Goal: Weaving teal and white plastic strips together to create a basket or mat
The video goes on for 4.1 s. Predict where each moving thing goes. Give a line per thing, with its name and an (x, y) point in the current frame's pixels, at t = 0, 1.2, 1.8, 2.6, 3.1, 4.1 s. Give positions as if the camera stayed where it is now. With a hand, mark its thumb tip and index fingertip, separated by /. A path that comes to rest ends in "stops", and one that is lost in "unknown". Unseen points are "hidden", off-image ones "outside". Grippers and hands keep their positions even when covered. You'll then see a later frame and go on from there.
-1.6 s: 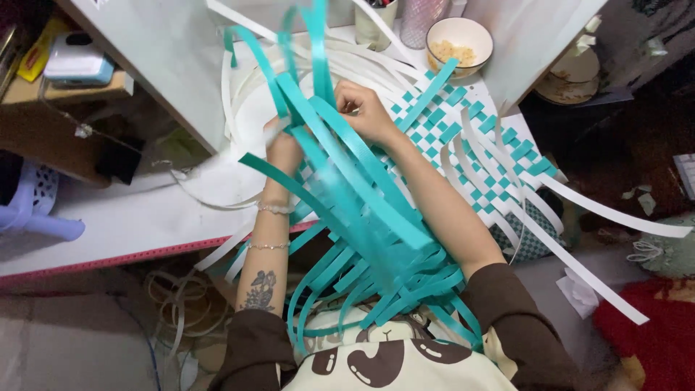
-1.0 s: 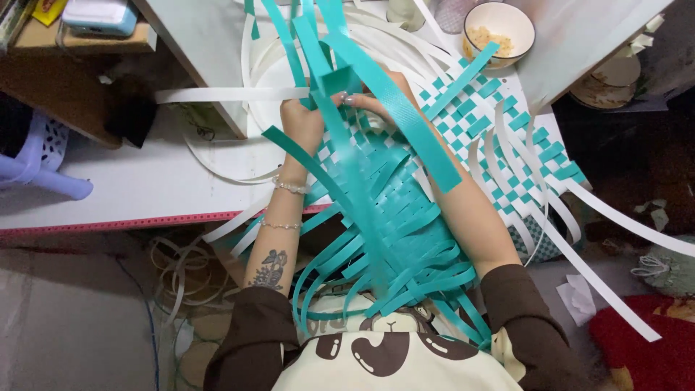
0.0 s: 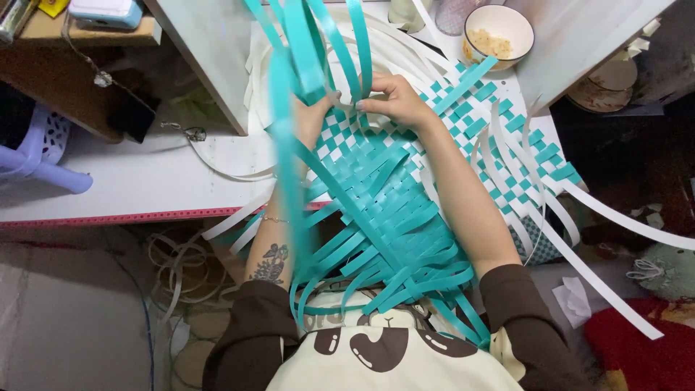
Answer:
left hand: (338, 92)/(313, 107) (339, 100)/(318, 102) (334, 90)/(313, 98) (330, 86)/(324, 75) (324, 80)/(324, 72) (336, 80)/(330, 77)
right hand: (355, 105)/(346, 95) (343, 91)/(344, 86) (343, 83)/(349, 88) (343, 89)/(337, 77) (341, 88)/(339, 83) (342, 87)/(349, 77)

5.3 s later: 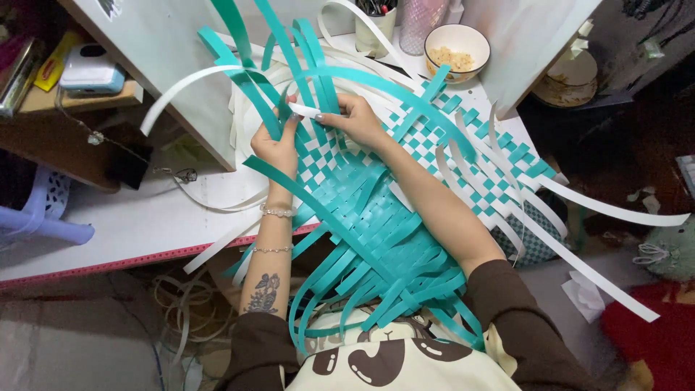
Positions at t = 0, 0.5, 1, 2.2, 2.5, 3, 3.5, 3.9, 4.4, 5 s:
left hand: (295, 110)/(288, 99) (291, 105)/(288, 96) (291, 115)/(294, 103) (295, 110)/(295, 106) (297, 112)/(294, 111) (298, 109)/(292, 120) (294, 113)/(286, 92) (289, 110)/(290, 120) (282, 109)/(286, 117) (286, 108)/(288, 109)
right hand: (317, 117)/(316, 109) (316, 115)/(316, 110) (318, 117)/(316, 109) (319, 101)/(318, 109) (327, 93)/(325, 71) (311, 120)/(314, 84) (310, 117)/(309, 97) (306, 113)/(309, 105) (308, 108)/(307, 96) (308, 111)/(313, 106)

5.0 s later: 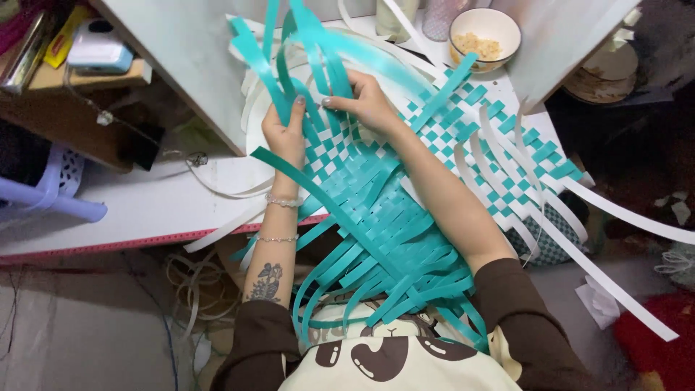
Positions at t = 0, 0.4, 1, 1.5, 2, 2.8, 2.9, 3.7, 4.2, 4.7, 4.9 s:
left hand: (299, 97)/(301, 97) (307, 95)/(298, 102) (301, 97)/(300, 100) (309, 106)/(296, 102) (305, 103)/(305, 103) (300, 103)/(290, 89) (302, 103)/(298, 98) (268, 97)/(285, 84) (280, 96)/(262, 91) (270, 95)/(274, 103) (272, 105)/(244, 105)
right hand: (321, 100)/(327, 95) (317, 106)/(322, 89) (320, 107)/(319, 79) (324, 119)/(318, 89) (319, 111)/(316, 89) (316, 110)/(314, 81) (317, 107)/(315, 82) (319, 102)/(319, 75) (318, 102)/(318, 76) (319, 105)/(318, 76) (318, 103)/(321, 83)

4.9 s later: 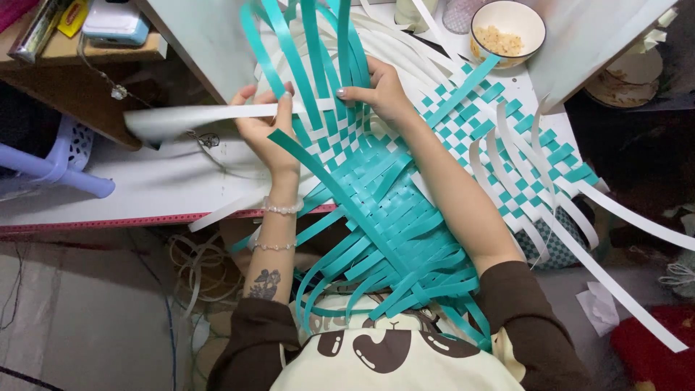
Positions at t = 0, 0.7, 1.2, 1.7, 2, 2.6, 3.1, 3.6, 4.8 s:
left hand: (289, 91)/(260, 89) (299, 141)/(314, 126) (315, 142)/(326, 123) (254, 178)/(255, 170) (192, 209)/(186, 200) (351, 120)/(303, 76) (357, 85)/(355, 81) (364, 104)/(326, 83) (338, 73)/(347, 65)
right hand: (336, 91)/(339, 70) (321, 105)/(365, 18) (325, 101)/(349, 25) (336, 90)/(336, 61) (332, 88)/(337, 67) (332, 94)/(339, 66) (362, 76)/(362, 24) (360, 69)/(367, 42) (392, 63)/(395, 56)

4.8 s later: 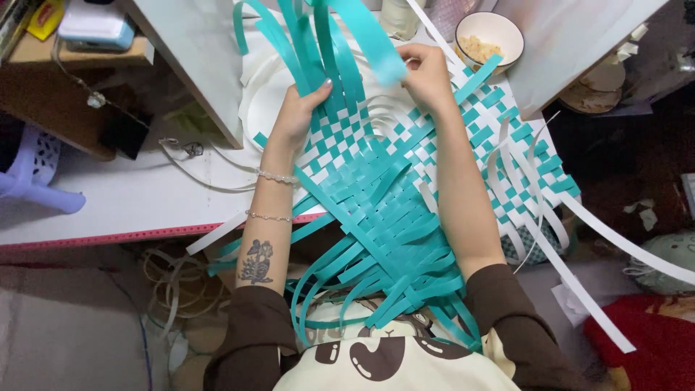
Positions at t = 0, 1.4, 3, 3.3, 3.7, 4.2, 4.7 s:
left hand: (330, 80)/(336, 72) (346, 93)/(330, 91) (349, 82)/(340, 82) (353, 81)/(340, 77) stops
right hand: (381, 70)/(383, 63) (355, 76)/(353, 72) (346, 87)/(357, 73) (638, 57)/(646, 50) (694, 118)/outside outside (652, 324)/outside

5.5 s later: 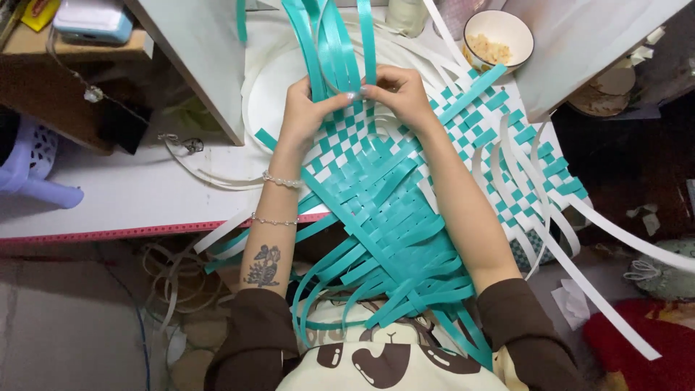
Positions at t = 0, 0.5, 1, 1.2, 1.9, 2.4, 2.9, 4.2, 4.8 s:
left hand: (351, 93)/(343, 80) (347, 92)/(340, 82) (346, 90)/(335, 79) (348, 93)/(339, 78) (354, 99)/(344, 93) (349, 85)/(338, 91) (350, 89)/(331, 88) (349, 97)/(333, 70) (330, 78)/(329, 77)
right hand: (359, 87)/(359, 90) (362, 73)/(376, 98) (362, 73)/(366, 86) (356, 78)/(360, 84) (355, 74)/(358, 87) (348, 81)/(361, 89) (349, 90)/(360, 96) (354, 78)/(359, 76) (358, 81)/(357, 73)

